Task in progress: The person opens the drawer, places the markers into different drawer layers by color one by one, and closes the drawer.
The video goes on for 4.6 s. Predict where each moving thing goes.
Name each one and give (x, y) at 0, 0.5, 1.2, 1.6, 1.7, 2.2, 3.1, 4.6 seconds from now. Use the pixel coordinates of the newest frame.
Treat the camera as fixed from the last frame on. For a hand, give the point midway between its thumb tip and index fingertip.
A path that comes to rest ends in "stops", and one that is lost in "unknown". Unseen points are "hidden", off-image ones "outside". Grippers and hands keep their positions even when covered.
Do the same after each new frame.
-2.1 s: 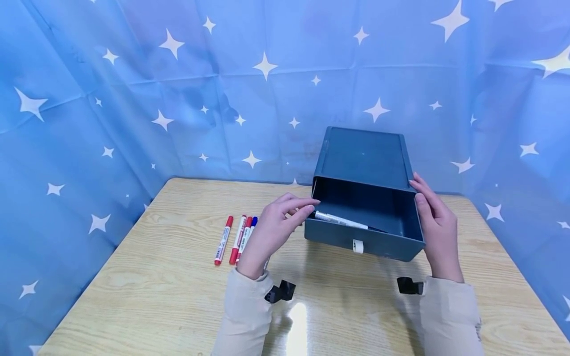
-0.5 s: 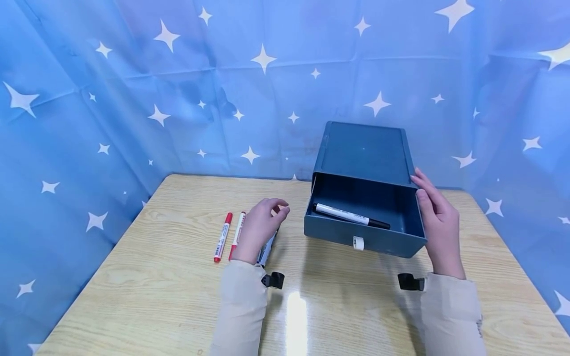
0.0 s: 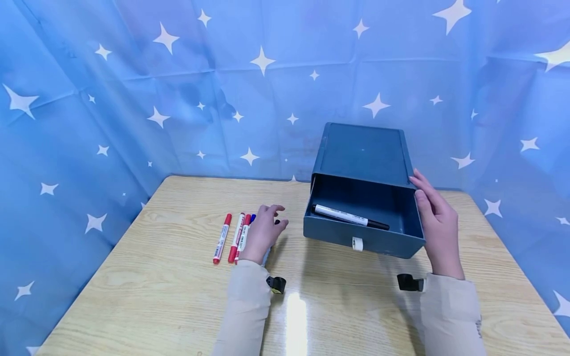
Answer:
white marker with black cap: (269, 247) (274, 249) (280, 252) (280, 251) (280, 250) (276, 241) (282, 221) (284, 188)
left hand: (293, 215) (295, 222) (294, 230) (294, 230) (294, 229) (294, 222) (292, 209) (271, 185)

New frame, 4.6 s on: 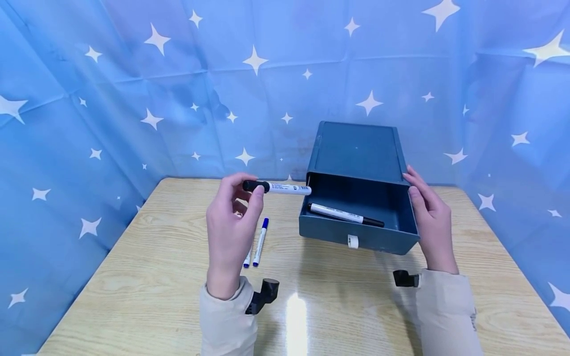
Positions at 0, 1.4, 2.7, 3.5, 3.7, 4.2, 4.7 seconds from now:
white marker with black cap: (277, 188) (325, 202) (340, 208) (341, 208) (340, 208) (346, 209) (346, 211)
left hand: (265, 185) (308, 190) (317, 197) stops

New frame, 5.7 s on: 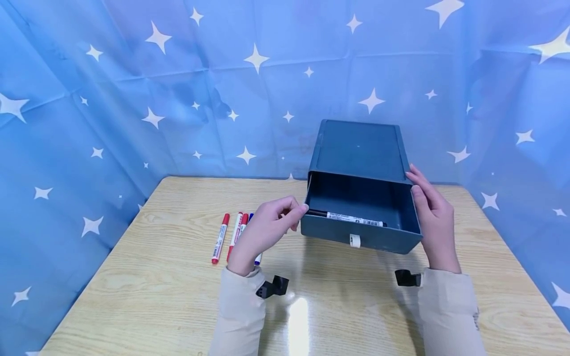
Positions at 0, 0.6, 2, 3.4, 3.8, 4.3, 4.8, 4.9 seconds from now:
dark teal top drawer with white tab: (361, 220) (361, 219) (360, 210) (359, 201) (358, 199) (357, 195) stops
left hand: (307, 217) (310, 223) (314, 208) (316, 200) (316, 197) (321, 195) stops

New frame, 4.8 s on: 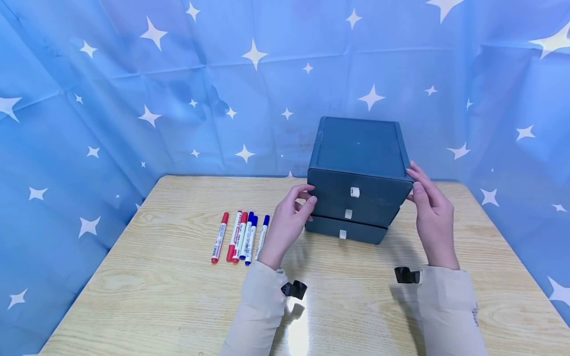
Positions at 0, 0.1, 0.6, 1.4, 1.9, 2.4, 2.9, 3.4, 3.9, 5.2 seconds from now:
dark teal middle drawer with white tab: (351, 213) (351, 213) (351, 213) (351, 213) (351, 213) (351, 212) (353, 213) (353, 218) (353, 221) (353, 225)
left hand: (322, 193) (322, 192) (323, 193) (346, 218) (353, 216) (352, 215) (354, 218) (355, 224) (356, 230) (359, 244)

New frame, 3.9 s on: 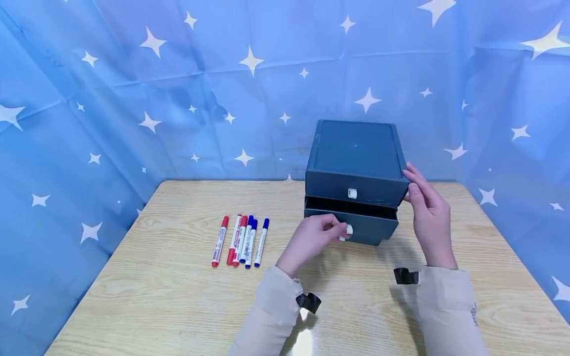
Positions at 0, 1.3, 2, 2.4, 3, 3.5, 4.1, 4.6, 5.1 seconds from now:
dark teal middle drawer with white tab: (350, 222) (350, 226) (351, 230) (350, 234) stops
left hand: (353, 231) (357, 245) (363, 255) (363, 261) (363, 266) (363, 268) (340, 257) (294, 227) (267, 209)

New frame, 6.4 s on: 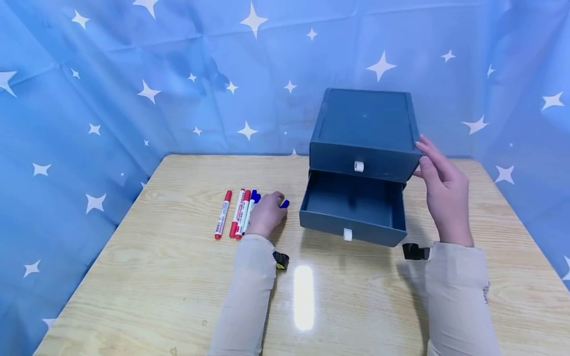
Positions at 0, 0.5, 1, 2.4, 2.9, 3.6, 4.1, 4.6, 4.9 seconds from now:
white marker with blue cap: (273, 220) (269, 218) (271, 219) (274, 208) (258, 205) hidden (244, 213) (284, 212) (298, 213)
left hand: (290, 201) (291, 197) (294, 193) (291, 186) (290, 176) (290, 175) (296, 178) (307, 191) (309, 195)

